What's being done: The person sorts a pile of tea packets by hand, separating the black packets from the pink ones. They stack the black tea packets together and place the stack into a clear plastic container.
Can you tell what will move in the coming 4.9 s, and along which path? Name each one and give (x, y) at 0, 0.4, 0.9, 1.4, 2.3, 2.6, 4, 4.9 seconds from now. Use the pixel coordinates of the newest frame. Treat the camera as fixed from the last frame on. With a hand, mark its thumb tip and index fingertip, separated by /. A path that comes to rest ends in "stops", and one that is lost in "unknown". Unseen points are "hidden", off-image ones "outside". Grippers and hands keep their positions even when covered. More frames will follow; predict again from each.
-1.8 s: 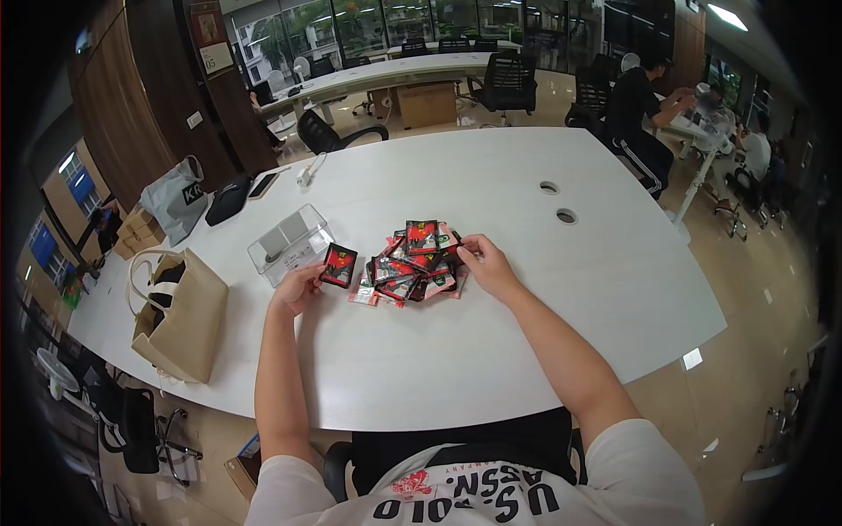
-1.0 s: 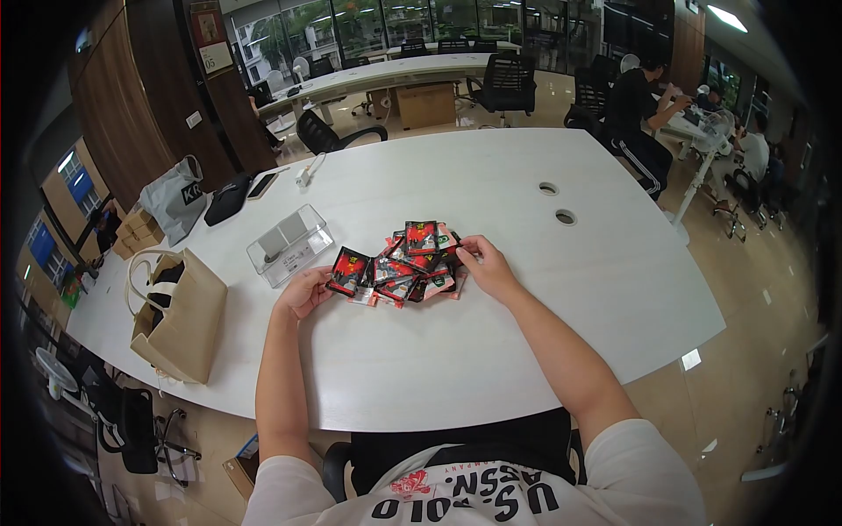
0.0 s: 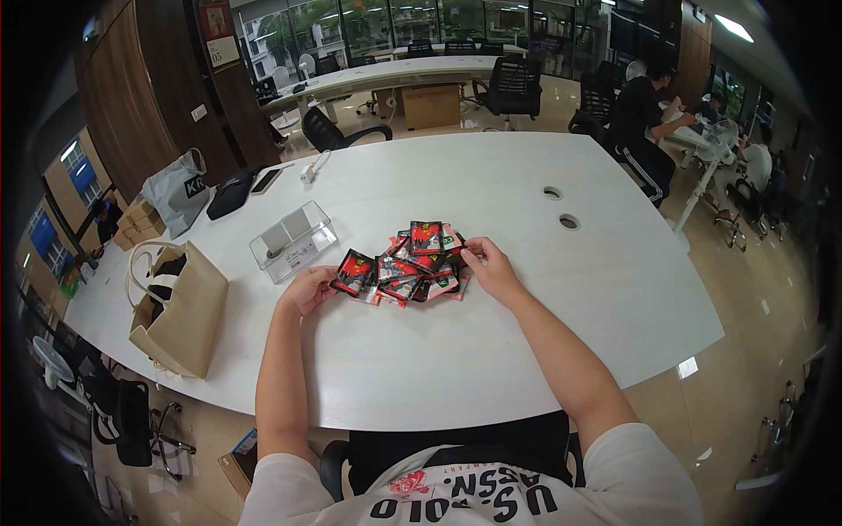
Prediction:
stack of black tea packets: (353, 272) (350, 267) (409, 252) (359, 252) (351, 264) (366, 288) (295, 260) (313, 261)
black and red tea packet: (426, 238) (426, 238) (426, 238) (426, 238) (428, 224) (374, 262) hidden hidden
black and red tea packet: hidden hidden hidden hidden hidden hidden (335, 320) (333, 297)
left hand: (331, 275)/(345, 271) (327, 272)/(340, 265) (382, 273)/(390, 258) (363, 255)/(372, 256) (348, 257)/(367, 254) (343, 245)/(390, 259) (285, 244)/(295, 240) (297, 239)/(317, 238)
right hand: (463, 252)/(466, 247) (463, 252)/(466, 246) (455, 255)/(451, 252) (433, 250)/(432, 242) (430, 233)/(419, 223) (405, 250)/(382, 244) (347, 347)/(338, 329) (350, 298)/(347, 292)

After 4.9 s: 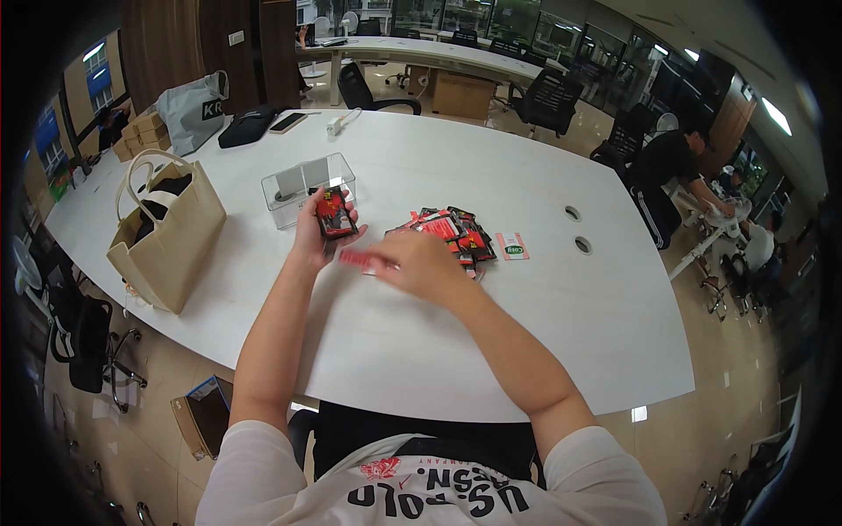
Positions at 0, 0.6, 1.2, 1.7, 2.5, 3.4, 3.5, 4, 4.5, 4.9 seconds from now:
stack of black tea packets: (335, 214) (369, 221) (362, 223) (398, 254) (382, 239) (353, 221) (356, 221) (370, 229) (388, 241) (400, 251)
left hand: (324, 187)/(346, 191) (345, 194)/(383, 202) (345, 193)/(371, 206) (386, 209)/(423, 229) (368, 206)/(400, 220) (334, 197)/(365, 206) (334, 195)/(364, 205) (356, 206)/(378, 210) (370, 203)/(410, 216) (392, 216)/(420, 224)
right hand: (377, 264)/(374, 256) (401, 238)/(410, 223) (429, 240)/(428, 232) (408, 237)/(401, 235) (381, 254)/(375, 232) (376, 272)/(368, 229) (406, 239)/(405, 210) (471, 222)/(477, 223) (421, 245)/(391, 230) (400, 292)/(395, 214)

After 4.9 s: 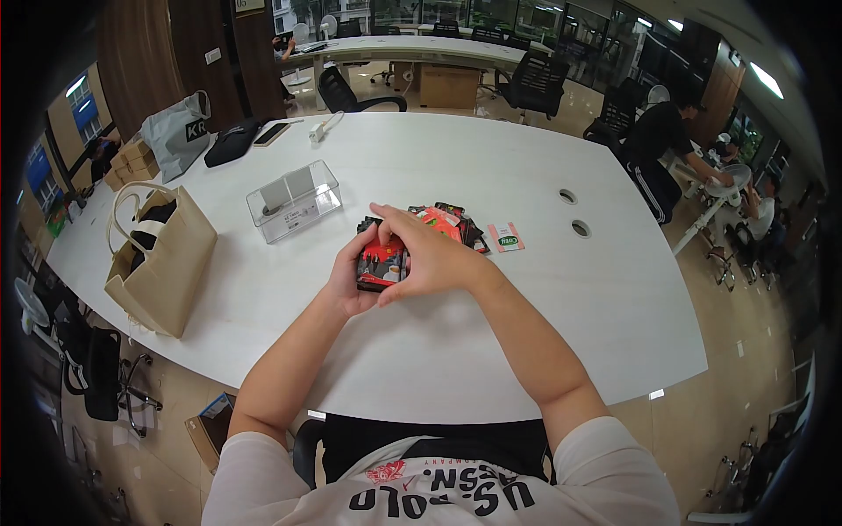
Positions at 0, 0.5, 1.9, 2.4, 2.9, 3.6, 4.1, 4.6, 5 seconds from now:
stack of black tea packets: (382, 256) (382, 259) (359, 236) (360, 237) (359, 236) (354, 234) (352, 233) (370, 243) (362, 237)
black and red tea packet: hidden hidden hidden hidden (408, 265) (388, 321) (370, 334) (372, 210) hidden
left hand: (371, 222)/(401, 226) (371, 225)/(402, 229) (341, 209)/(377, 210) (343, 210)/(378, 212) (342, 209)/(375, 212) (337, 208)/(367, 210) (337, 208)/(365, 210) (347, 213)/(386, 220) (344, 210)/(376, 217)
right hand: (385, 299)/(373, 219) (390, 295)/(368, 202) (435, 243)/(439, 204) (421, 243)/(426, 209) (414, 223)/(423, 194) (408, 320)/(423, 298) (390, 350)/(393, 340) (398, 237)/(395, 216) (429, 250)/(431, 218)

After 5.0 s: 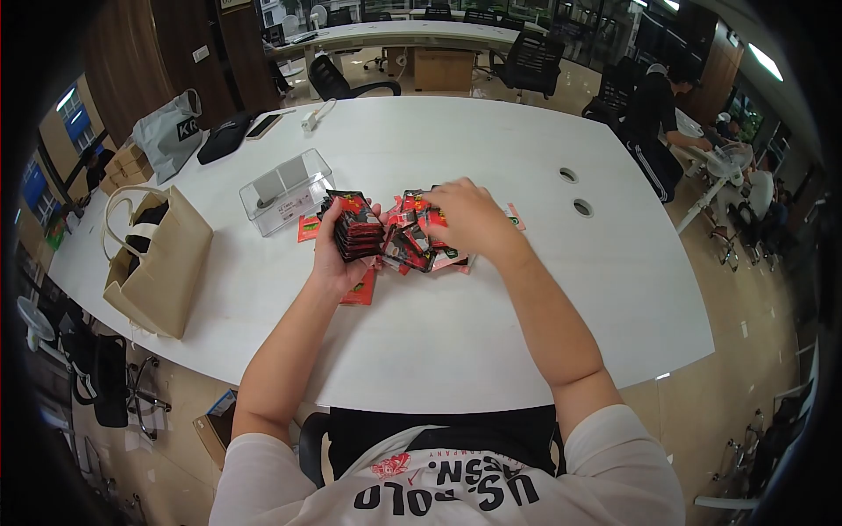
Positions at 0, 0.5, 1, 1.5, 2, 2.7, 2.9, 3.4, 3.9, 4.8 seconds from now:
stack of black tea packets: (355, 225) (356, 225) (357, 226) (347, 222) (347, 222) (366, 234) (371, 234) (372, 237) (371, 236) (344, 218)
black and red tea packet: (447, 219) (447, 215) (425, 207) hidden hidden hidden hidden hidden hidden hidden
black and red tea packet: hidden (423, 235) (423, 235) (423, 235) (415, 237) (369, 218) hidden hidden hidden hidden
left hand: (335, 198)/(369, 203) (334, 197)/(371, 205) (336, 197)/(373, 205) (325, 194)/(356, 198) (325, 192)/(357, 198) (340, 206)/(379, 206) (353, 209)/(381, 209) (359, 217)/(390, 216) (359, 214)/(389, 216) (326, 203)/(358, 200)
right hand: (425, 235)/(426, 201) (462, 236)/(444, 212) (437, 217)/(432, 206) (426, 227)/(423, 215) (429, 251)/(430, 245) (378, 251)/(368, 203) (367, 267)/(375, 202) (371, 282)/(377, 195) (365, 286)/(374, 196) (399, 273)/(399, 215)

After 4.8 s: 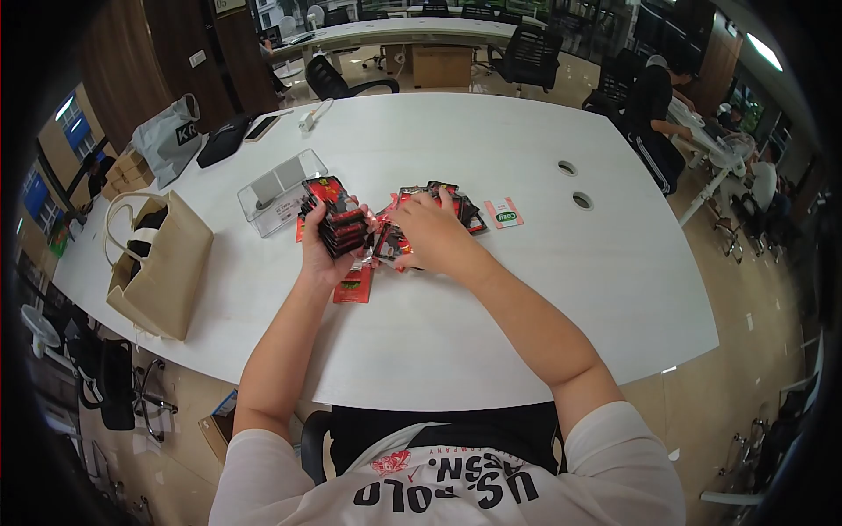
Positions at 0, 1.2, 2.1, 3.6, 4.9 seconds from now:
stack of black tea packets: (338, 217) (357, 241) (365, 239) (368, 246) (369, 247)
black and red tea packet: (395, 242) (366, 207) hidden hidden hidden
left hand: (320, 203)/(352, 199) (333, 212)/(373, 210) (355, 229)/(387, 222) (359, 229)/(395, 227) (354, 222)/(391, 221)
right hand: (395, 270)/(393, 212) (407, 209)/(387, 204) (374, 277)/(377, 211) (366, 295)/(364, 193) (366, 291)/(355, 198)

